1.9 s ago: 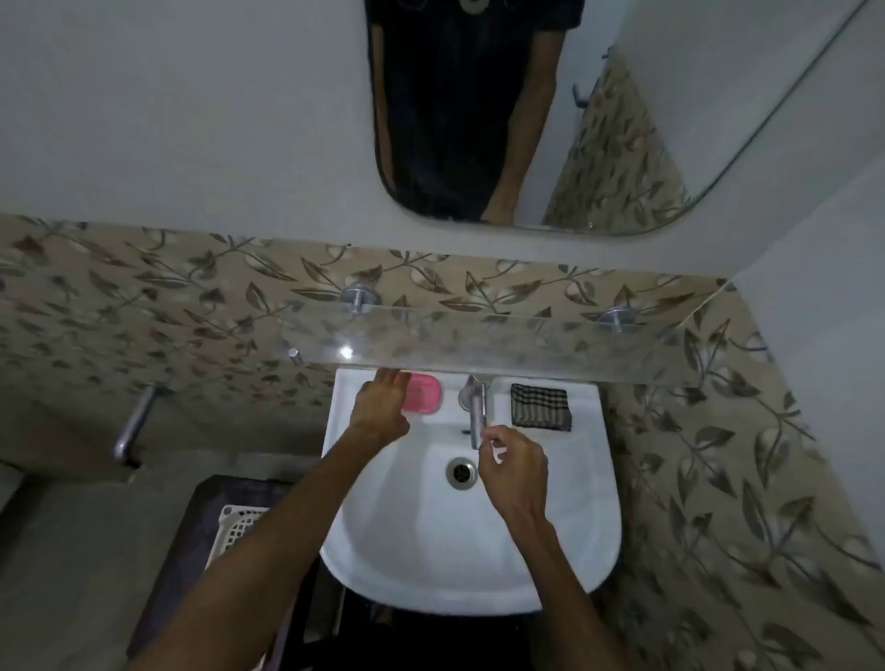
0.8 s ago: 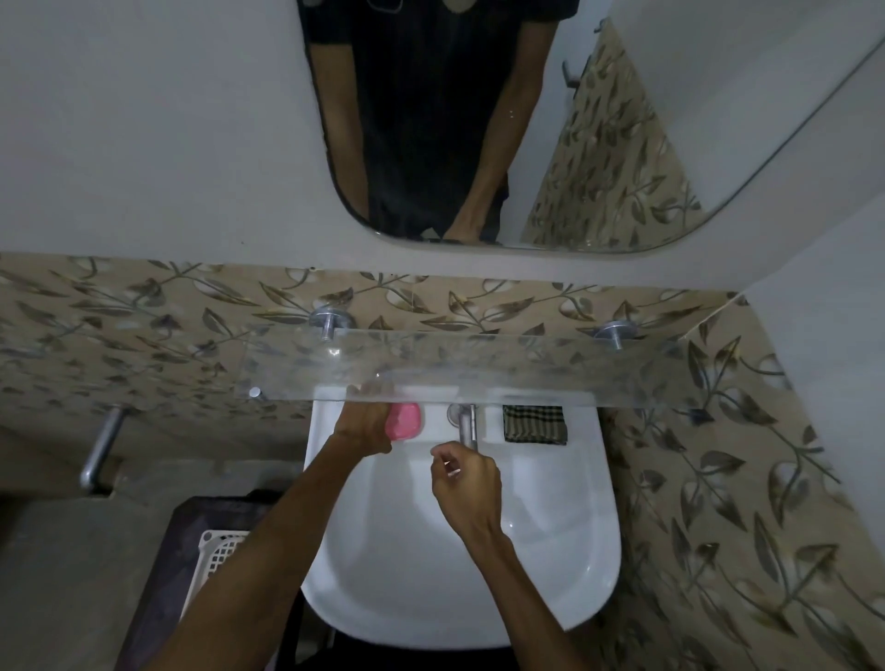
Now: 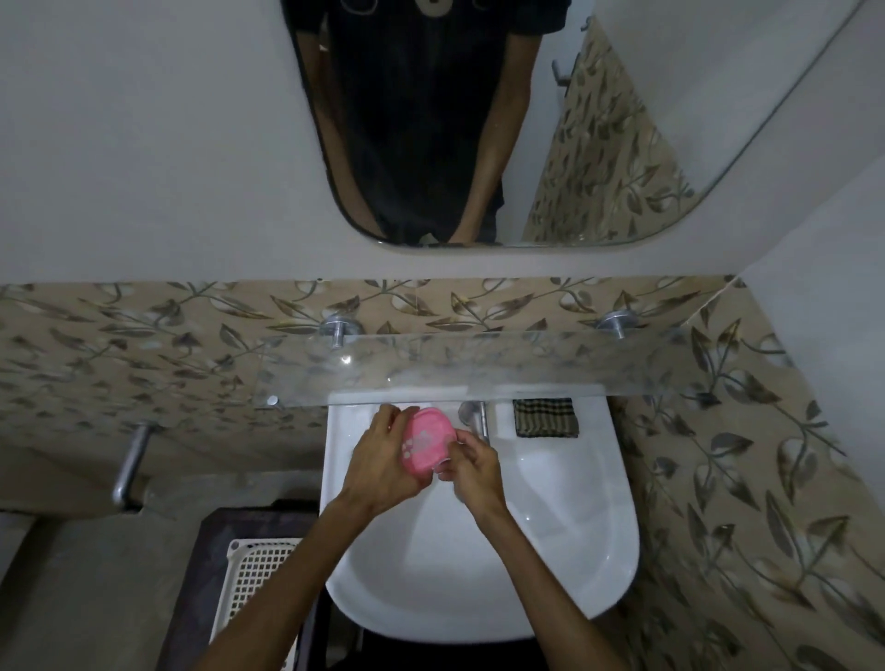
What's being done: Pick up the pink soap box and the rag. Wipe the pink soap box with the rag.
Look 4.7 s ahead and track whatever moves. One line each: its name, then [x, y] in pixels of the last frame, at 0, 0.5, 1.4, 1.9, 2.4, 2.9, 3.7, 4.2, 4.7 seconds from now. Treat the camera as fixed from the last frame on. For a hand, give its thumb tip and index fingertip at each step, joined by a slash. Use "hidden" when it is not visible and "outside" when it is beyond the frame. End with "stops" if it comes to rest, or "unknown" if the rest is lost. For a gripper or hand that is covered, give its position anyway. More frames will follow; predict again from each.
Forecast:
pink soap box: [427, 441] [459, 470] [450, 504] [463, 494] [478, 497] [456, 520] [498, 446] [476, 426] [471, 416]
checkered rag: [545, 418] [545, 418] [539, 413] [555, 431] [555, 458] [528, 462] [467, 499] [457, 491] [453, 478]
left hand: [438, 479]/[417, 414] [450, 447]/[473, 442] [448, 484]/[452, 472] [470, 472]/[472, 461] [480, 476]/[481, 461] [461, 491]/[458, 492] [435, 451]/[474, 461] [416, 443]/[459, 448] [412, 434]/[447, 437]
right hand: [449, 443]/[441, 437] [488, 463]/[473, 474] [543, 418]/[541, 412] [578, 413]/[576, 419] [571, 406]/[562, 409] [547, 397]/[536, 388] [474, 565]/[472, 545] [510, 539]/[499, 508] [494, 505]/[489, 503]

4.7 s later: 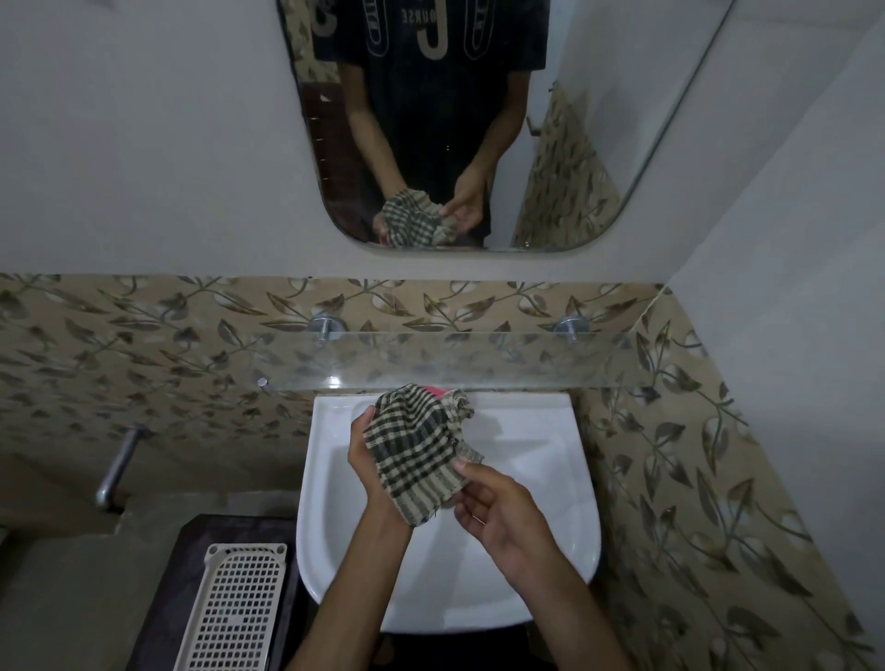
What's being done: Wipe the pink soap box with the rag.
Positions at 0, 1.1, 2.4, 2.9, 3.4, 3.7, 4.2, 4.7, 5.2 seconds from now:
pink soap box: [434, 393] [398, 444] [398, 426] [398, 426] [410, 425] [412, 424] [433, 383] [438, 405] [430, 422]
checkered rag: [418, 450] [437, 450] [448, 433] [445, 434] [462, 426] [467, 433] [484, 414] [523, 401] [483, 405]
left hand: [383, 409]/[412, 407] [410, 403]/[432, 403] [409, 384]/[434, 380] [410, 384]/[437, 380] [418, 384]/[438, 384] [418, 385]/[442, 386] [426, 382]/[450, 380] [429, 389]/[448, 388] [427, 396]/[446, 397]
right hand: [451, 468]/[449, 470] [441, 480]/[451, 488] [490, 448]/[482, 438] [464, 462]/[456, 462] [497, 439]/[498, 421] [495, 431]/[485, 419] [510, 413]/[533, 392] [568, 366]/[574, 351] [493, 334]/[490, 337]

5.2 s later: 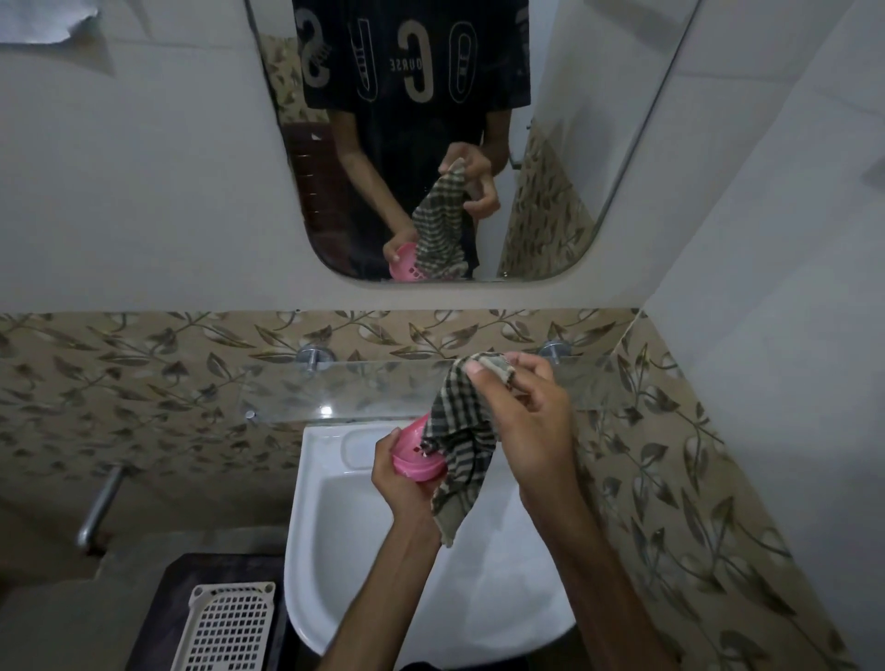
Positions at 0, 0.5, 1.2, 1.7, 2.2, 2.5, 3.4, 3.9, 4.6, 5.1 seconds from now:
pink soap box: [416, 450] [411, 460] [383, 405] [375, 388] [375, 384] [378, 379] [398, 373] [400, 356] [404, 349] [398, 346]
checkered rag: [463, 432] [457, 429] [468, 426] [447, 429] [434, 412] [433, 411] [442, 414] [438, 405] [438, 408] [448, 409]
left hand: [412, 424]/[431, 424] [419, 434]/[441, 425] [357, 387]/[389, 358] [381, 403]/[386, 339] [370, 377]/[389, 323] [373, 370]/[397, 319] [398, 359]/[417, 317] [392, 340]/[411, 303] [413, 350]/[408, 290] [392, 337]/[410, 316]
right hand: [472, 362]/[468, 365] [469, 336]/[464, 338] [476, 360]/[469, 363] [433, 393]/[431, 387] [417, 384]/[423, 395] [417, 389]/[421, 403] [424, 395]/[417, 399] [409, 389]/[430, 420] [418, 395]/[425, 422] [438, 364]/[427, 363]

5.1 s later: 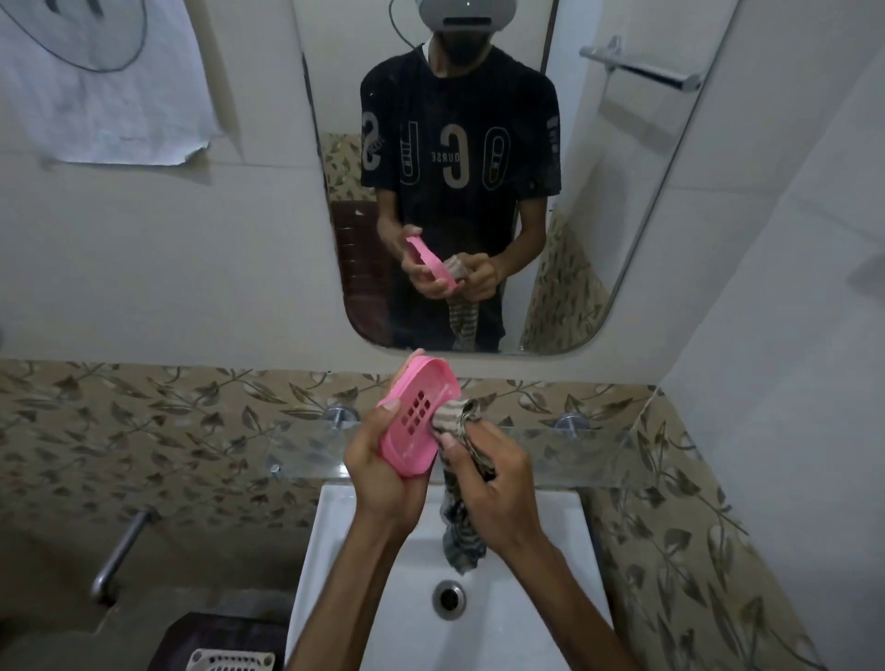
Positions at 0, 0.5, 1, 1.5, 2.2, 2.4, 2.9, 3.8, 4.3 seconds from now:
pink soap box: [416, 414] [424, 418] [424, 411] [415, 411] [398, 410] [391, 420] [393, 404] [408, 403] [412, 407]
checkered rag: [460, 477] [453, 514] [446, 493] [452, 463] [453, 469] [447, 482] [436, 446] [456, 480] [459, 473]
left hand: [411, 406]/[429, 386] [412, 410]/[438, 398] [424, 403]/[442, 379] [423, 411]/[445, 395] [406, 397]/[425, 360] [403, 390]/[418, 368] [375, 366]/[419, 359] [386, 375]/[428, 360] [398, 375]/[434, 362]
right hand: [452, 432]/[442, 430] [443, 455]/[426, 437] [423, 473]/[416, 457] [442, 463]/[436, 459] [434, 452]/[436, 450] [430, 448]/[429, 455] [423, 445]/[415, 430] [450, 445]/[439, 432] [451, 449]/[442, 454]

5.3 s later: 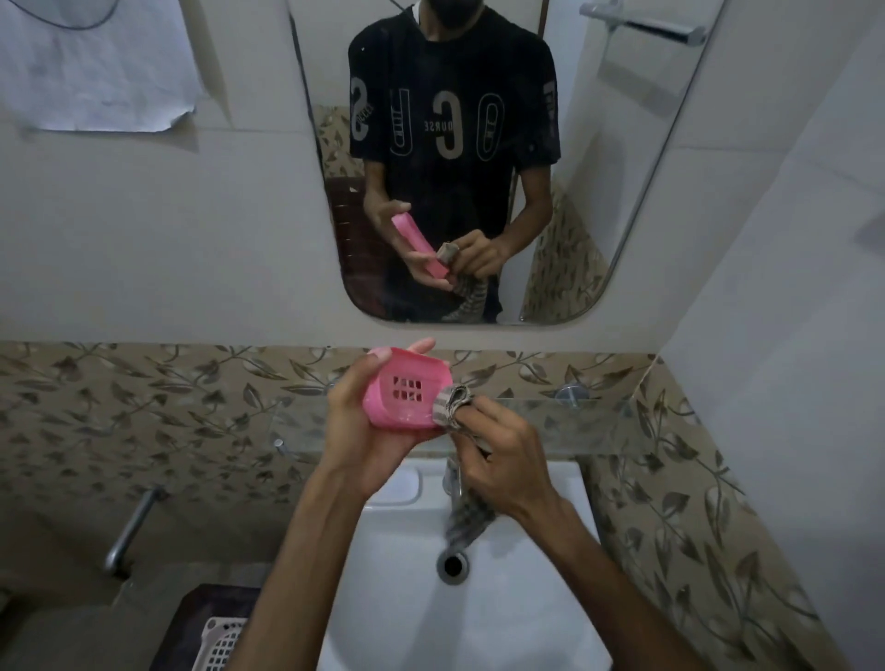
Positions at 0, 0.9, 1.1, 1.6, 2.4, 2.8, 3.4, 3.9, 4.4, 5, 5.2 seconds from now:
pink soap box: [408, 390] [408, 396] [408, 400] [409, 396] [399, 382] [404, 380] [397, 373] [399, 383] [404, 383] [408, 371] [404, 371]
checkered rag: [459, 429] [458, 412] [462, 427] [458, 431] [439, 461] [458, 447] [444, 467] [436, 400] [446, 458] [450, 472] [438, 465]
left hand: [395, 355]/[433, 348] [408, 404]/[430, 347] [411, 407]/[431, 349] [411, 403]/[429, 348] [398, 381]/[414, 332] [393, 360]/[414, 330] [384, 356]/[411, 325] [380, 365]/[407, 335] [398, 369]/[414, 337] [400, 365]/[416, 329] [399, 359]/[411, 327]
right hand: [457, 422]/[447, 405] [440, 418]/[433, 402] [449, 409]/[441, 402] [450, 404]/[438, 389] [433, 407]/[423, 403] [448, 378]/[447, 369] [425, 390]/[418, 378] [429, 390]/[421, 382] [436, 398]/[430, 403] [433, 396]/[428, 405] [419, 408]/[417, 421]

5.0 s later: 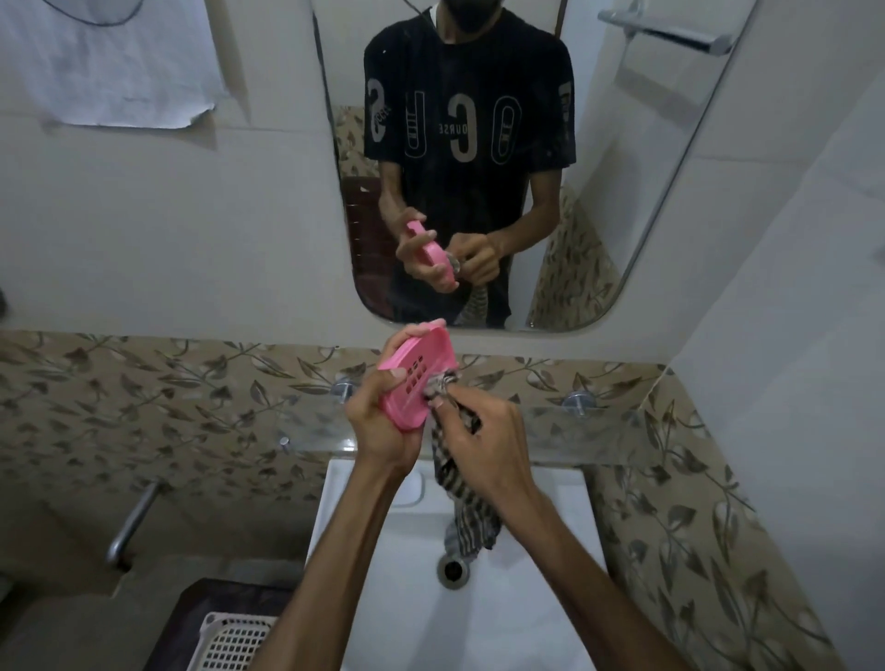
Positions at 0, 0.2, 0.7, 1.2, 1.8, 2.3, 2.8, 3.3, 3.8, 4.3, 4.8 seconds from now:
checkered rag: [456, 477] [444, 471] [436, 427] [462, 404] [440, 431] [467, 501] [441, 405] [451, 396] [477, 506] [447, 435] [435, 491]
left hand: [411, 368]/[426, 333] [409, 362]/[421, 330] [400, 344]/[429, 351] [417, 361]/[444, 352] [401, 388]/[435, 339] [411, 355]/[431, 338] [384, 351]/[441, 355] [394, 348]/[442, 348] [395, 352]/[430, 355] [409, 349]/[434, 325] [398, 360]/[426, 335]
right hand: [441, 401]/[435, 410] [427, 412]/[424, 425] [426, 415]/[418, 407] [435, 379]/[436, 371] [422, 413]/[424, 423] [432, 392]/[433, 386] [424, 405]/[429, 403] [426, 386]/[428, 382] [429, 382]/[426, 362] [418, 419]/[420, 429] [400, 426]/[397, 436]

